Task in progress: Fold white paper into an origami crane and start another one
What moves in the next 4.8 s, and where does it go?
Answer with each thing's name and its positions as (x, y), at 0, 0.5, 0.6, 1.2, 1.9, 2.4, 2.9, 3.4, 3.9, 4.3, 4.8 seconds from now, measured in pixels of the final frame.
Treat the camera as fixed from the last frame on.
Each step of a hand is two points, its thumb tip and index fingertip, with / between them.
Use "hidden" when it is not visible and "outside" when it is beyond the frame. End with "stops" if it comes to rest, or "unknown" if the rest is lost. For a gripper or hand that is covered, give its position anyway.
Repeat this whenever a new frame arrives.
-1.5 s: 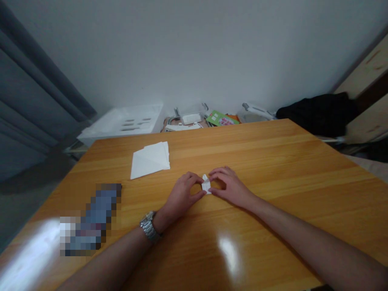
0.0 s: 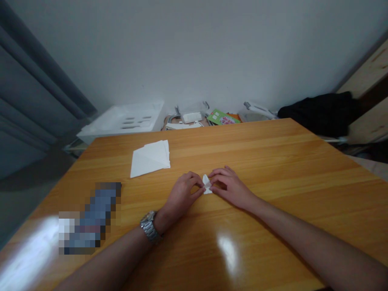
left hand: (204, 189)/(204, 189) (204, 190)/(204, 190) (205, 191)/(205, 190) (206, 194)/(206, 192) (201, 197)/(208, 195) (204, 195)/(207, 186) (205, 197)/(208, 188) (207, 200)/(209, 186) (206, 199)/(209, 185) (205, 197)/(207, 184) (207, 201)/(209, 185)
right hand: (212, 188)/(210, 186) (211, 188)/(211, 190) (211, 189)/(210, 190) (212, 193)/(209, 193) (215, 195)/(210, 196) (217, 195)/(207, 187) (216, 195)/(206, 184) (216, 194)/(205, 183) (217, 195)/(206, 184) (216, 197)/(206, 183) (217, 194)/(207, 180)

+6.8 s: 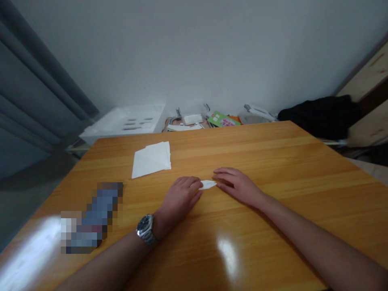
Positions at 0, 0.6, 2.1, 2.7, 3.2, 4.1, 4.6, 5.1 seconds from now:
partly folded white paper crane: (207, 184) (208, 188) (205, 187) (209, 194) stops
right hand: (219, 184)/(213, 178) (214, 188)/(212, 189) (213, 192)/(209, 191) (211, 195)/(208, 188) (211, 193)/(209, 184) (211, 194)/(211, 186) (211, 193)/(211, 190) (211, 190)/(211, 190)

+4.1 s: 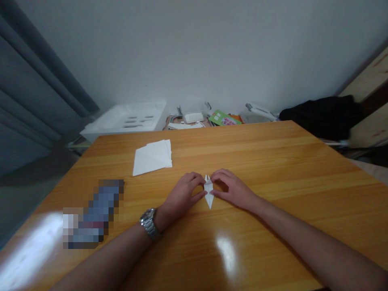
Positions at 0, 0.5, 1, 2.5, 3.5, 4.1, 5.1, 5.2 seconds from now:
partly folded white paper crane: (209, 191) (209, 190) (209, 191) (208, 190) (207, 178) stops
left hand: (206, 193)/(207, 185) (206, 192)/(206, 186) (206, 191)/(206, 189) (204, 197)/(210, 194) (203, 194)/(208, 186) (202, 192)/(206, 181) stops
right hand: (212, 192)/(212, 185) (212, 192)/(212, 188) (212, 188)/(212, 188) (217, 194)/(212, 195) (218, 191)/(210, 183) (217, 195)/(208, 182) stops

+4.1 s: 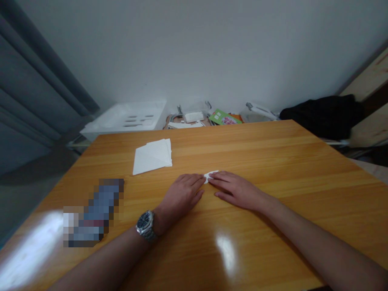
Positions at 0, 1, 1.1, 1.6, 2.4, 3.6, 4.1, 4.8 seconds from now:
partly folded white paper crane: (207, 176) (207, 178) (207, 178) (208, 177) (206, 176) (213, 182) (212, 181) (211, 187)
left hand: (203, 191)/(207, 180) (206, 191)/(208, 178) (206, 191)/(208, 178) (206, 194)/(208, 179) (207, 196)/(209, 182) (209, 199)/(214, 193) (200, 181)/(200, 176) (207, 182)/(204, 181)
right hand: (217, 194)/(208, 182) (215, 195)/(207, 182) (216, 195)/(207, 182) (216, 194)/(207, 181) (217, 194)/(208, 181) (214, 185)/(213, 174) (215, 185)/(213, 178) (212, 190)/(210, 184)

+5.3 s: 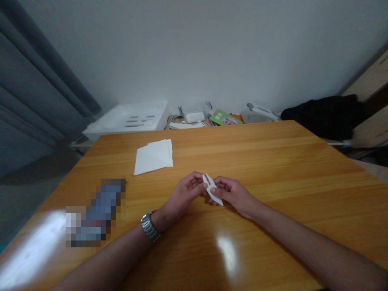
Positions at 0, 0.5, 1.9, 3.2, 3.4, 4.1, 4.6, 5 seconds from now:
left hand: (208, 185)/(207, 183) (207, 185)/(205, 184) (208, 182)/(204, 183) (211, 185)/(209, 189) (208, 182)/(208, 189) (196, 173)/(201, 176) (207, 183)/(204, 184) (209, 184)/(206, 186)
right hand: (212, 190)/(210, 189) (213, 190)/(210, 191) (210, 189)/(212, 191) (210, 187)/(213, 196) (210, 187)/(213, 195) (212, 186)/(215, 193) (213, 190)/(213, 193) (214, 191)/(213, 196)

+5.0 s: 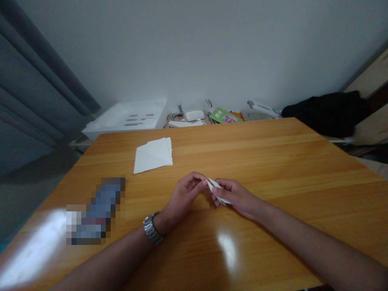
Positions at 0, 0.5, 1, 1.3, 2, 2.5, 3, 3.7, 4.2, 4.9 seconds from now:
left hand: (208, 182)/(206, 184) (208, 182)/(206, 183) (209, 186)/(205, 182) (209, 186)/(204, 183) (208, 187)/(206, 185) (209, 186)/(209, 185) (210, 188)/(210, 188) (210, 189)/(208, 192) (214, 188)/(210, 186) (213, 188)/(210, 188)
right hand: (214, 189)/(213, 194) (214, 190)/(212, 194) (212, 190)/(210, 193) (212, 189)/(211, 191) (212, 187)/(212, 191) (214, 186)/(212, 188) stops

